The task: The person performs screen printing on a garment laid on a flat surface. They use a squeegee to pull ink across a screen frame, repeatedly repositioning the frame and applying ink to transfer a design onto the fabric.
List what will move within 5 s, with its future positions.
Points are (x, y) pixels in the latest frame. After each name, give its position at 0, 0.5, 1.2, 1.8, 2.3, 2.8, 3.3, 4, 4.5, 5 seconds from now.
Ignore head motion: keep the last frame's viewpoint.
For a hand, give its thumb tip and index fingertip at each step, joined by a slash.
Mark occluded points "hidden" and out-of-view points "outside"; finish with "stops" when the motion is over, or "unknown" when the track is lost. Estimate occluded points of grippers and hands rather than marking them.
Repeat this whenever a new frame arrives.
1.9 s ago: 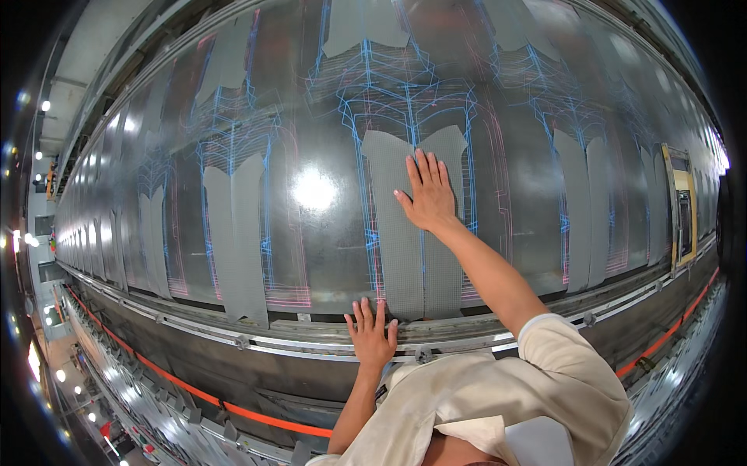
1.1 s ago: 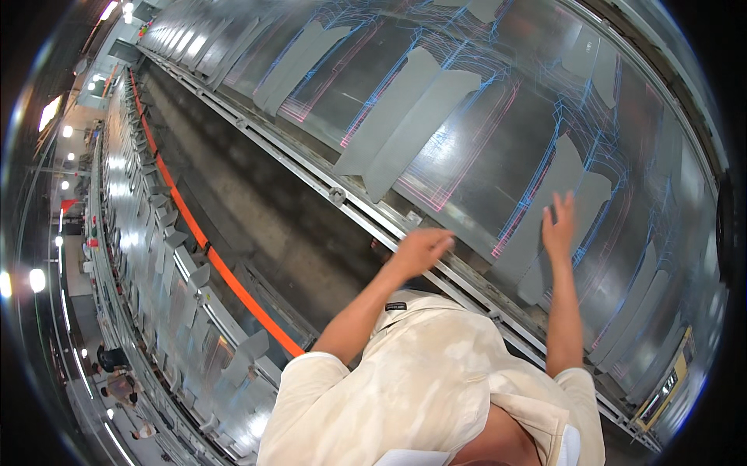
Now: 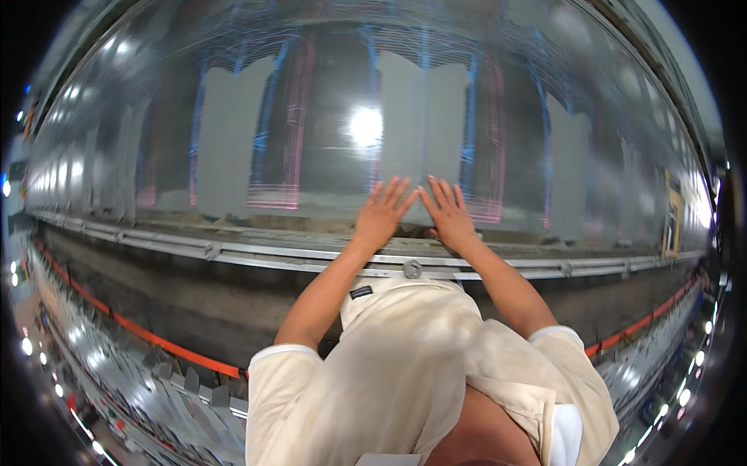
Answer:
left hand: (395, 218)/(419, 191) (418, 199)/(416, 168) (190, 187)/(192, 180) (144, 182)/(144, 168) (148, 199)/(149, 184) (132, 197)/(135, 182) (84, 235)/(83, 228) (59, 208)/(58, 203) (67, 190)/(66, 180) (71, 194)/(68, 183)
right hand: (435, 227)/(425, 189) (417, 194)/(423, 164) (402, 183)/(412, 146) (142, 193)/(136, 168) (162, 203)/(149, 174) (148, 196)/(141, 162) (79, 194)/(76, 185) (86, 192)/(79, 181) (71, 191)/(73, 172) (69, 197)/(66, 181)

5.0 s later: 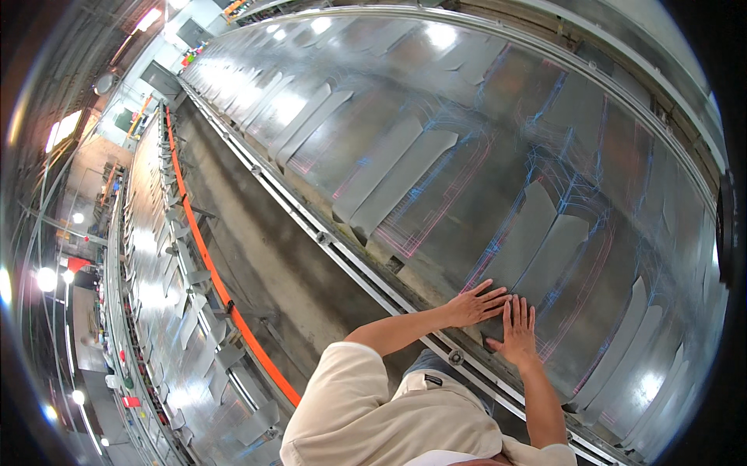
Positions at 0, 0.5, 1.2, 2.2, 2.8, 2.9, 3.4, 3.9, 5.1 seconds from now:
left hand: (478, 323)/(505, 307) (460, 314)/(501, 300) (561, 354)/(569, 345) (632, 438)/(634, 432) unknown
right hand: (491, 342)/(508, 302) (498, 340)/(502, 296) outside outside outside unknown

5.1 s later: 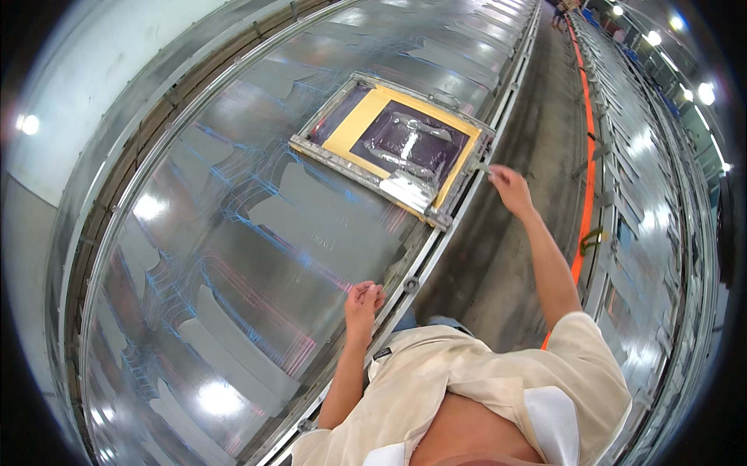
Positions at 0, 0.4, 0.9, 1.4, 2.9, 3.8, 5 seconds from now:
screen printing frame with yellow tape: (393, 144) (393, 144) (393, 144) (255, 286) (233, 327) (233, 327) (239, 324)
metal squeegee: (407, 190) (407, 190) (400, 188) (240, 353) (203, 306) (259, 370) (261, 370)
left hand: (373, 285)/(374, 282) (407, 214)/(389, 224) (408, 194)/(385, 218) (249, 359)/(239, 370) (208, 317)/(202, 313) (263, 378)/(256, 371) (265, 386)/(258, 373)
right hand: (495, 180)/(494, 171) (446, 91)/(446, 83) (426, 76)/(427, 80) (303, 198)/(304, 197) (218, 306)/(211, 290) (277, 377)/(248, 348) (262, 254)/(273, 248)

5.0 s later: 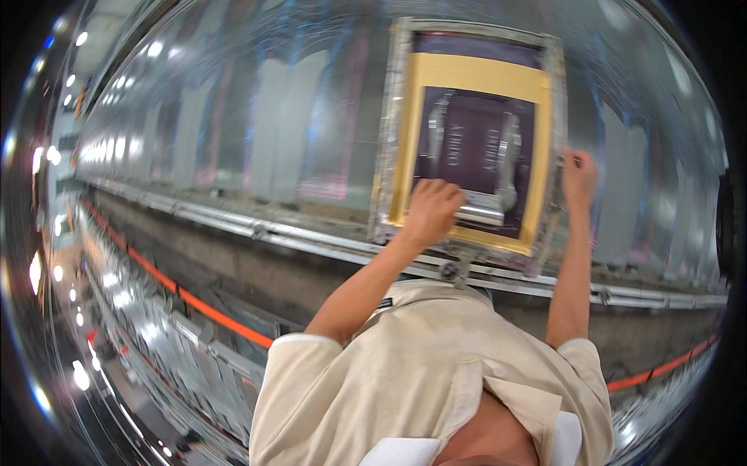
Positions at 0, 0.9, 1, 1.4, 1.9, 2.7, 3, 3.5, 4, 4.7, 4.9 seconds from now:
screen printing frame with yellow tape: (470, 142) (320, 122) (321, 126) (307, 125) (307, 125) (307, 125) (304, 129) (218, 129) (203, 128) stops
metal squeegee: (473, 207) (283, 199) (287, 183) (291, 108) (287, 176) (289, 177) (289, 179) (207, 170) (191, 178) (199, 118) (194, 167)
left hand: (447, 212)/(461, 202) (272, 203)/(275, 192) (273, 189)/(278, 179) (281, 115)/(282, 107) (277, 174)/(281, 167) (277, 180)/(280, 168) (275, 183)/(281, 171) (202, 178)/(202, 168) (187, 182)/(187, 174) (197, 125)/(197, 118) (191, 167)/(192, 159)
right hand: (563, 150)/(568, 157) (376, 112)/(387, 120) (376, 117)/(386, 124) (295, 110)/(306, 100) (304, 179)/(299, 169) (307, 158)/(322, 146) (381, 113)/(396, 122) (256, 113)/(266, 116) (236, 118)/(244, 121) (205, 124)/(205, 118) (200, 166)/(197, 159)

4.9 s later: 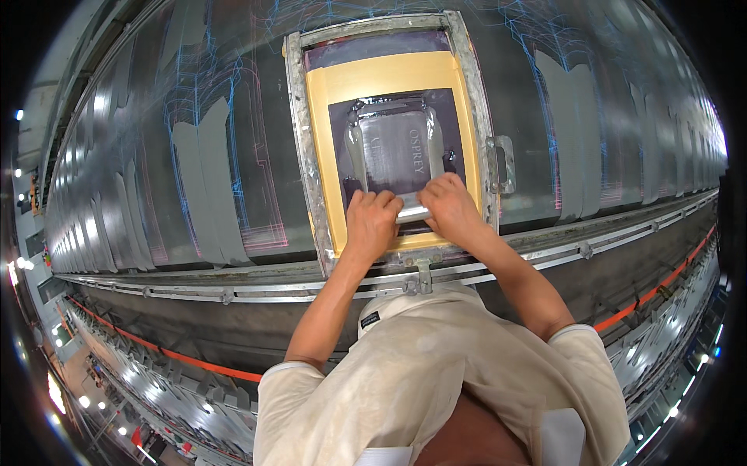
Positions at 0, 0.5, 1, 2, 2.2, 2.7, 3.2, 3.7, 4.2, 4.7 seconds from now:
screen printing frame with yellow tape: (390, 142) (390, 142) (390, 142) (229, 174) (238, 172) (231, 176) (231, 176) (231, 176) (231, 177) (162, 197)
metal squeegee: (409, 211) (394, 106) (410, 212) (231, 243) (239, 256) (209, 167) (231, 233) (229, 192) (236, 233) (166, 244)
left hand: (388, 212)/(397, 199) (383, 118)/(381, 111) (389, 224)/(397, 207) (229, 261)/(228, 247) (234, 268)/(233, 253) (206, 173)/(205, 166) (224, 233)/(223, 223) (220, 199)/(220, 192) (229, 243)/(227, 230) (164, 252)/(161, 243)
right hand: (427, 207)/(424, 196) (411, 117)/(410, 107) (477, 138)/(491, 131) (281, 153)/(293, 156) (288, 150)/(300, 153) (225, 165)/(236, 145) (245, 231)/(240, 222) (244, 193)/(237, 185) (296, 148)/(311, 146) (192, 179)/(202, 180)

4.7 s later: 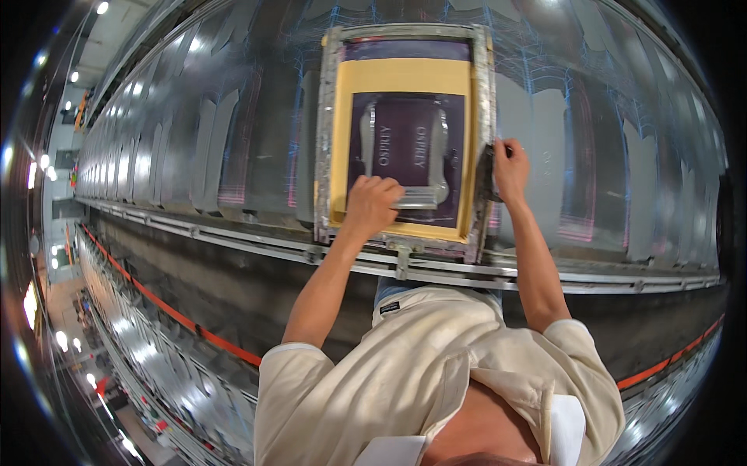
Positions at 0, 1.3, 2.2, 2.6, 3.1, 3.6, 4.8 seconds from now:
screen printing frame with yellow tape: (405, 140) (354, 145) (343, 144) (245, 148) (244, 150) (243, 152) (219, 147)
metal squeegee: (407, 198) (341, 197) (334, 195) (233, 191) (218, 184) (230, 140) (208, 188)
left hand: (392, 209)/(401, 195) (324, 193)/(335, 185) (318, 203)/(324, 191) (226, 198)/(228, 189) (212, 185)/(216, 181) (224, 147)/(226, 142) (202, 193)/(203, 182)
right hand: (496, 140)/(498, 148) (430, 140)/(436, 150) (429, 126)/(436, 135) (292, 133)/(302, 138) (276, 139)/(285, 144) (275, 140)/(284, 145) (249, 133)/(260, 138)

